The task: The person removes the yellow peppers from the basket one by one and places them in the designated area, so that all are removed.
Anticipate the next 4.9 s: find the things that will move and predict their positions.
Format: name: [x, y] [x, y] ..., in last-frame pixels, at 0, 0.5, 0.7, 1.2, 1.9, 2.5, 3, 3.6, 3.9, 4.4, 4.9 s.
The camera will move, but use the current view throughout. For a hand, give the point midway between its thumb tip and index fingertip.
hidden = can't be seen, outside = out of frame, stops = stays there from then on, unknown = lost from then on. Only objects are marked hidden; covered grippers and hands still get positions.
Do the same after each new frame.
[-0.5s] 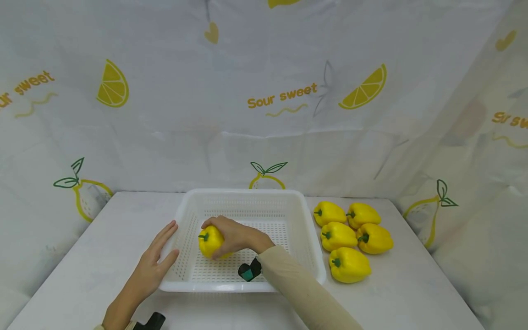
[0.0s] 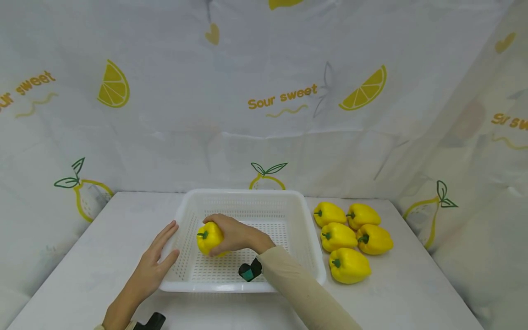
yellow bell pepper: [211, 239] [211, 238] [210, 237] [211, 235] [217, 229] [233, 224] [243, 224] [259, 229] [273, 228] [283, 231] [296, 234]
right hand: [211, 240] [211, 240] [209, 239] [209, 236] [217, 230] [232, 226] [243, 226] [260, 229] [273, 229] [285, 233] [298, 235]

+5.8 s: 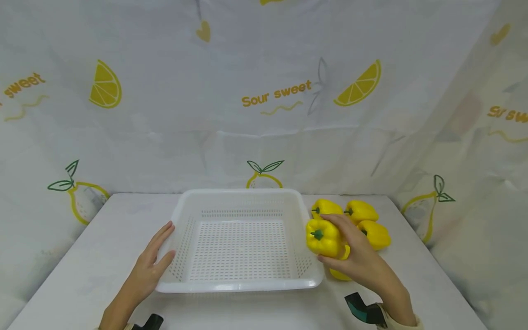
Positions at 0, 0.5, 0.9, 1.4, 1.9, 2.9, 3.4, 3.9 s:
yellow bell pepper: [325, 237] [340, 237] [358, 240] [368, 244] [377, 249] [384, 256] [385, 261] [385, 261]
right hand: [325, 239] [344, 239] [359, 241] [368, 244] [381, 248] [390, 256] [391, 261] [388, 260]

